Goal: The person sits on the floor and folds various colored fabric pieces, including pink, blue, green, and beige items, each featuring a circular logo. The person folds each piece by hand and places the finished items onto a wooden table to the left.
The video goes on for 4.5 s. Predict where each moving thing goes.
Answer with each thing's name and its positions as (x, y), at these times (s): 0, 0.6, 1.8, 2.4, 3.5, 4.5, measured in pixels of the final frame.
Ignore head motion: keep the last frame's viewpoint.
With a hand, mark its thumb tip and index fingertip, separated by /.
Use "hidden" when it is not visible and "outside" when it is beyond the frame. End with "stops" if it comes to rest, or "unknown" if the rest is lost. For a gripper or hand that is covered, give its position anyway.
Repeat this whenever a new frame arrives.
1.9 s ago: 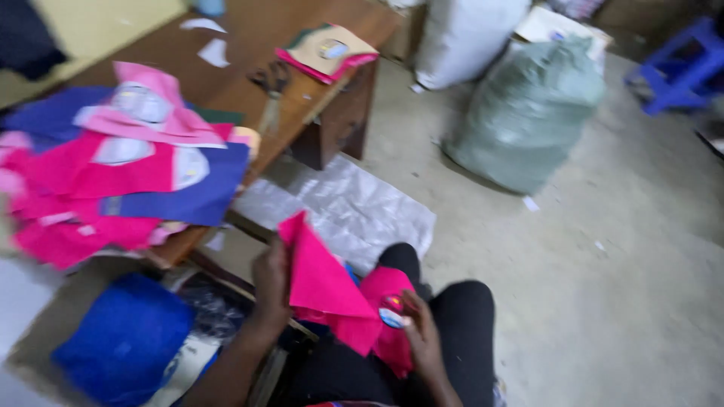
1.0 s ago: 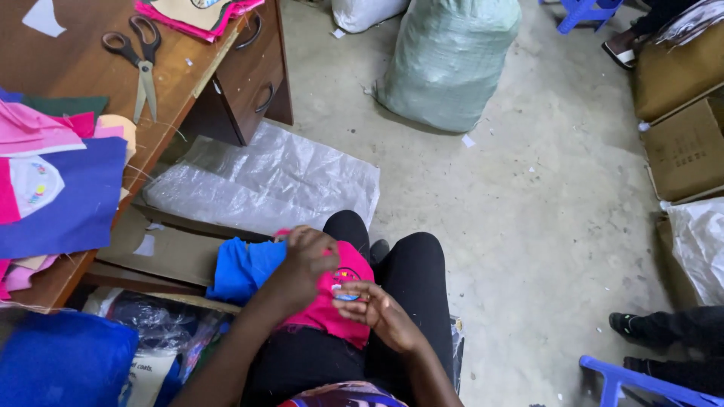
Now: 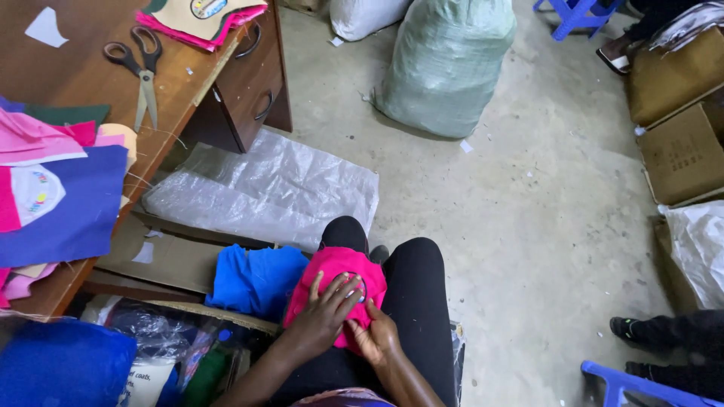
light pink fabric piece with round logo: (27, 138) (27, 138) (27, 138) outside (351, 284) (342, 284)
light pink logo fabric piece with white edge: hidden hidden hidden hidden (327, 346) (306, 253)
left hand: (341, 321)/(360, 291) (310, 307)/(324, 283) (213, 268)/(224, 254) outside (330, 265)/(342, 259) (318, 273)/(312, 266)
right hand: (373, 301)/(359, 298) (369, 314)/(371, 312) (324, 288)/(333, 261) (337, 284)/(343, 264) (378, 275)/(370, 268) (362, 277)/(362, 279)

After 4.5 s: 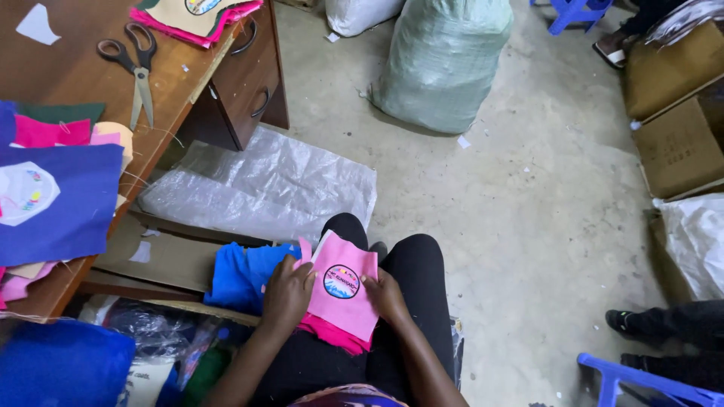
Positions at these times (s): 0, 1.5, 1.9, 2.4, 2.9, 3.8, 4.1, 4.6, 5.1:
light pink fabric piece with round logo: (342, 285) (385, 252) (326, 270) (352, 281) (349, 282) (341, 290) (336, 283) (334, 289) (334, 289)
light pink logo fabric piece with white edge: (305, 253) (329, 283) (316, 253) (316, 253) (316, 253) (316, 253) (316, 253) (316, 253) hidden
left hand: (317, 273)/(311, 267) (363, 304)/(358, 283) (319, 276)/(320, 253) (339, 298)/(366, 284) (308, 277)/(307, 270) (317, 285)/(308, 276) (310, 289)/(305, 275) (306, 248)/(302, 224) (354, 261)/(363, 246)
right hand: (361, 277)/(361, 279) (388, 277)/(378, 268) (329, 320)/(320, 303) (384, 270)/(366, 267) (368, 282)/(365, 273) (363, 282)/(369, 254) (321, 295)/(336, 266) (321, 298)/(348, 272) (320, 297)/(337, 275)

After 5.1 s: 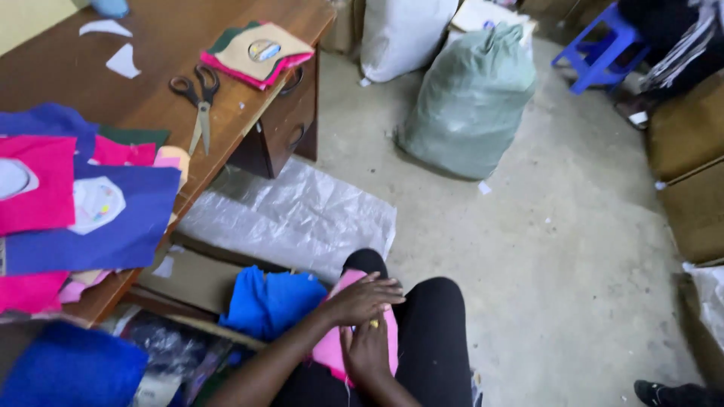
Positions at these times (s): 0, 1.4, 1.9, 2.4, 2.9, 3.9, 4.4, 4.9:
magenta fabric piece with round logo: hidden hidden hidden hidden (325, 352) (329, 348) (355, 321) (356, 314)
stack of multicolored fabric pieces: (339, 360) (328, 372) (336, 367) (332, 363) (327, 359) (330, 354) (335, 351) (337, 351)
light pink fabric piece with round logo: (353, 324) (358, 322) (355, 322) (353, 318) (363, 311) (364, 304) (366, 292) (364, 291)
light pink logo fabric piece with white edge: hidden (326, 355) (333, 360) (327, 332) (348, 338) (350, 325) hidden hidden
left hand: (375, 298)/(385, 283) (327, 345)/(323, 345) (328, 337)/(334, 332) (311, 339)/(317, 333) (334, 314)/(338, 316) (326, 331)/(322, 327) (338, 302)/(337, 300) (319, 335)/(316, 339)
right hand: (340, 330)/(359, 310) (337, 333)/(338, 333) (357, 318)/(351, 320) (356, 317)/(351, 322) (348, 319)/(351, 330) (354, 321)/(354, 317) (361, 312)/(360, 322) (361, 312)/(357, 314)

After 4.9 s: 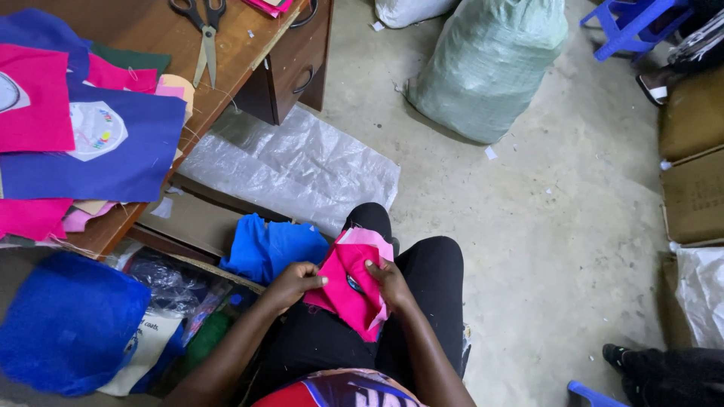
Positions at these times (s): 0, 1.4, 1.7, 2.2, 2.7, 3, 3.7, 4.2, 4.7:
left hand: (326, 281)/(322, 285) (309, 301)/(319, 291) (313, 293)/(316, 287) (357, 267)/(357, 267) (330, 313)/(337, 293) (320, 300)/(320, 295) (362, 269)/(360, 266) (313, 306)/(321, 297) (316, 289)/(317, 285)
right hand: (367, 262)/(363, 265) (365, 270)/(366, 281) (362, 274)/(365, 286) (353, 277)/(364, 290) (359, 276)/(364, 293) (360, 278)/(364, 293) (352, 284)/(365, 292) (361, 277)/(363, 293) (360, 278)/(362, 290)

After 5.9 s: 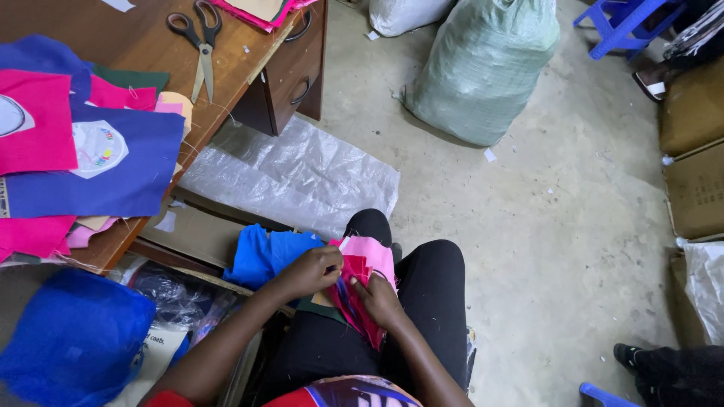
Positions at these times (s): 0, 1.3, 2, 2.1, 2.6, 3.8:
light pink fabric piece with round logo: (374, 253) (375, 254) (372, 254) (374, 254) (375, 251) (367, 280)
left hand: (336, 269)/(334, 274) (340, 273)/(337, 272) (323, 307)/(331, 291) (321, 302)/(330, 289) (332, 277)/(336, 276) (310, 248)/(305, 270)
right hand: (349, 277)/(363, 294) (350, 277)/(364, 298) (353, 282)/(361, 293) (353, 284)/(362, 295) (340, 285)/(364, 292) (354, 306)/(346, 273)

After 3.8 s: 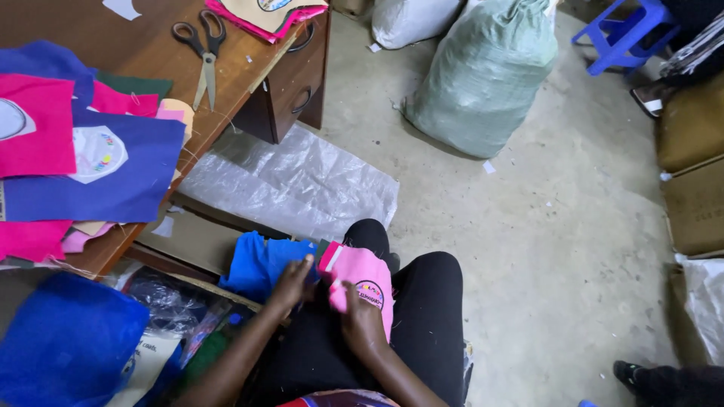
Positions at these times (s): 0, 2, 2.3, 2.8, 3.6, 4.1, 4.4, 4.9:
stack of multicolored fabric pieces: (358, 289) (44, 361) stops
light pink fabric piece with round logo: (365, 288) (35, 355) stops
magenta logo fabric piece with white backing: (28, 125) (28, 125) outside (370, 292) (353, 291) (354, 280) (353, 283) (352, 288)
left hand: (309, 256)/(304, 278) outside (34, 202)/outside (339, 313)/(350, 306) (314, 323)/(328, 309) (125, 179)/(109, 164) (281, 246)/(283, 239) (365, 265)/(371, 239)
right hand: (353, 315)/(345, 282) (408, 274)/(417, 261) (408, 281)/(406, 276) (385, 307)/(389, 279) (369, 333)/(358, 308) (365, 333)/(366, 310) (355, 323)/(352, 308) (374, 310)/(393, 296)

